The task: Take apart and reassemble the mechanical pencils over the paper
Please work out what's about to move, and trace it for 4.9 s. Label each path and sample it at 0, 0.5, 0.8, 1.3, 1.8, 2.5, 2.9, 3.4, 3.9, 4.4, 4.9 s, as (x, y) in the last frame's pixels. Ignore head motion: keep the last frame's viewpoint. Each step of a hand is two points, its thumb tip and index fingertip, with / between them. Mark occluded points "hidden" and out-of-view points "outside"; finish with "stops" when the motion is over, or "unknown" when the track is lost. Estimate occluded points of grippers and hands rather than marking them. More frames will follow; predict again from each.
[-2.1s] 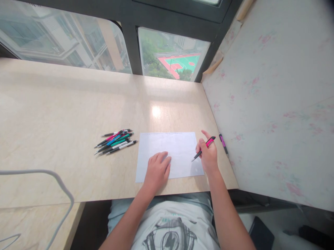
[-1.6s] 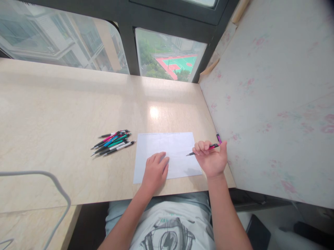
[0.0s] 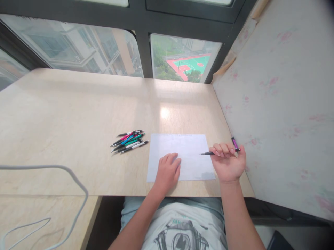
pink mechanical pencil: (221, 152) (221, 151) (221, 150) (220, 151) (208, 140) (206, 136) (205, 136) (205, 136) (205, 136) (207, 136) (210, 135)
right hand: (244, 145)/(234, 156) (251, 145)/(234, 154) (244, 145)/(233, 152) (242, 144)/(234, 152) (212, 132)/(202, 138) (197, 131)/(197, 137) (197, 132)/(197, 137) (197, 131)/(198, 137) (197, 132)/(198, 137) (198, 131)/(199, 137) (201, 130)/(201, 137)

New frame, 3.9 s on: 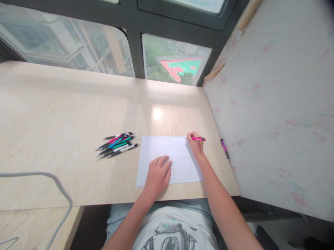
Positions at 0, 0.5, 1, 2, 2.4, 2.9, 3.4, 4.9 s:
pink mechanical pencil: (196, 138) (198, 138) (201, 138) (201, 152) (207, 149) (205, 149) (225, 151) (225, 149)
right hand: (189, 134)/(189, 140) (190, 134)/(191, 140) (193, 133)/(193, 139) (201, 144)/(203, 139) (203, 148)/(208, 142) (207, 156)/(208, 158) (226, 156)/(226, 156) (227, 155)/(226, 157)

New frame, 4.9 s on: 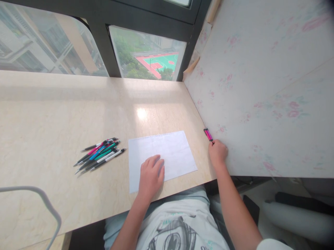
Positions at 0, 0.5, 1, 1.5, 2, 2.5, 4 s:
white mechanical pencil: (110, 159) (110, 159) (110, 159) (110, 159) (115, 161) (138, 161) (171, 169)
left hand: (161, 167)/(164, 163) (161, 167)/(164, 162) (162, 169)/(165, 163) (120, 163)/(119, 156) (112, 164)/(112, 157) (132, 161)/(131, 158) (167, 172)/(169, 169)
right hand: (212, 143)/(212, 145) (211, 145)/(208, 145) (179, 155)/(176, 158) (179, 157)/(176, 158) (179, 157)/(176, 158) (181, 154)/(179, 156) (180, 157)/(176, 161)

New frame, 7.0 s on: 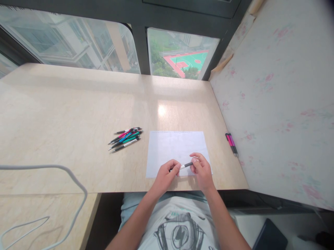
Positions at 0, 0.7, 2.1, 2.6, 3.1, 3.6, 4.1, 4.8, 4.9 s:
white mechanical pencil: (182, 167) (181, 169) (179, 147) (179, 146) (180, 154) (180, 156) (181, 157) (179, 154) (180, 154)
black pencil grip section: (189, 164) (187, 168) (184, 146) (183, 145) (185, 154) stops
white sheet of paper: (177, 153) (177, 153) (176, 136) stops
left hand: (181, 164)/(179, 173) (180, 168)/(180, 172) (178, 148)/(178, 150) (178, 146)/(178, 148) (179, 154)/(179, 156) stops
right hand: (193, 158)/(190, 158) (189, 163)/(189, 169) (186, 144)/(186, 145) (186, 143)/(187, 144) (189, 151)/(188, 153) (190, 153)/(188, 155) (191, 153)/(189, 151) (194, 151)/(191, 154) (193, 151)/(192, 156)

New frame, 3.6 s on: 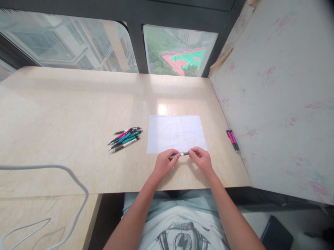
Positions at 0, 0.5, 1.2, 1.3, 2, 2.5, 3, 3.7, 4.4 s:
left hand: (180, 155)/(180, 157) (180, 155)/(180, 158) (179, 153)/(179, 156) (180, 154)/(179, 155) (178, 149)/(177, 151) (177, 149)/(177, 152) (178, 150)/(178, 151) (181, 155)/(183, 154) (180, 153)/(182, 152)
right hand: (190, 151)/(189, 154) (191, 151)/(190, 149) (194, 149)/(191, 152) (193, 149)/(192, 154) (191, 147)/(190, 144) (191, 148)/(190, 146) (191, 149)/(192, 146) (195, 151)/(194, 147) (192, 151)/(189, 153)

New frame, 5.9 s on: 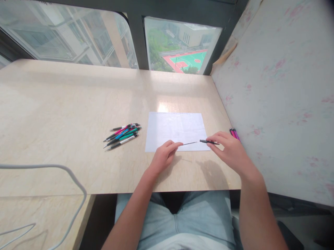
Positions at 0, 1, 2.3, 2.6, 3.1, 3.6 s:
white mechanical pencil: (182, 144) (176, 140) stops
black pencil grip section: (209, 142) (185, 131) (184, 130) (184, 131) (186, 130) (187, 129)
left hand: (174, 150)/(183, 146) (170, 147)/(178, 140) stops
right hand: (209, 143)/(206, 143) (185, 132)/(186, 131) (185, 133)/(186, 125) (184, 133)/(185, 125) (185, 133)/(186, 125) (188, 133)/(187, 126)

